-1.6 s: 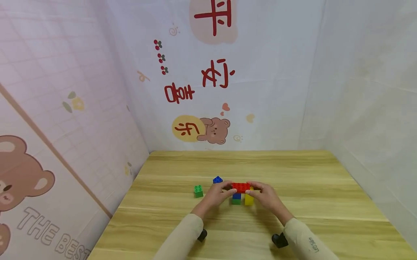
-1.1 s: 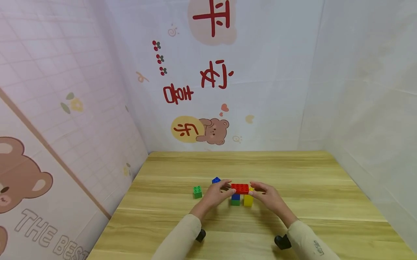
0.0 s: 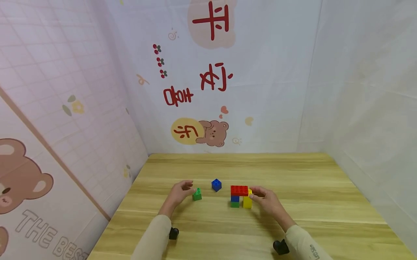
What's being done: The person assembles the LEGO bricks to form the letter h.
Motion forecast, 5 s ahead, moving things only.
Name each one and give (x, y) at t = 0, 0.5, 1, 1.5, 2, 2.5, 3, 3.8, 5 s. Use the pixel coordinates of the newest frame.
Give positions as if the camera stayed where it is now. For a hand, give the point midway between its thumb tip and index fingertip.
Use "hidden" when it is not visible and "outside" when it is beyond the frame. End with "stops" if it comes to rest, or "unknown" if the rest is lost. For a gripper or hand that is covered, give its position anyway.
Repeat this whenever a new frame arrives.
green square LEGO brick: (197, 194) (197, 193) (196, 191) (200, 182) (209, 174) (216, 171) (223, 174) (233, 178) (235, 185)
left hand: (193, 187) (194, 194) (195, 192) (198, 183) (208, 174) (215, 172) (222, 174) (233, 178) (235, 184)

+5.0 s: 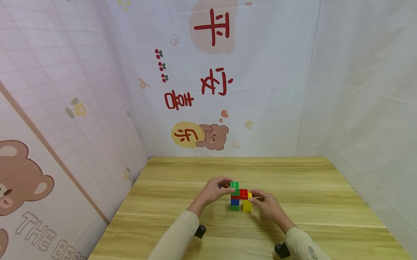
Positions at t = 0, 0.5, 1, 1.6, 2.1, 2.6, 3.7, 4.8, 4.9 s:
blue square LEGO brick: (220, 187) (220, 187) (220, 187) (220, 187) (220, 187) (220, 187) (217, 187) (212, 176) (213, 174)
left hand: (235, 188) (236, 188) (236, 188) (236, 187) (224, 178) (211, 179) (215, 190) (210, 174) (210, 173)

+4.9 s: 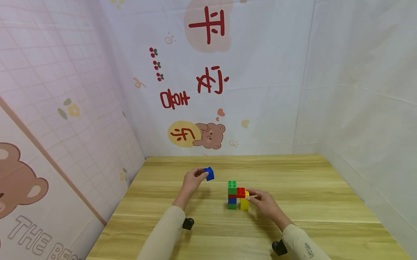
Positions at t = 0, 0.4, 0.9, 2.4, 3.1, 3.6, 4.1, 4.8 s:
blue square LEGO brick: (209, 173) (213, 169) (226, 172) (232, 180) (232, 180) (232, 180) (232, 180) (228, 173)
left hand: (207, 172) (210, 168) (225, 171) (232, 179) (231, 178) (230, 182) (229, 192) (226, 190)

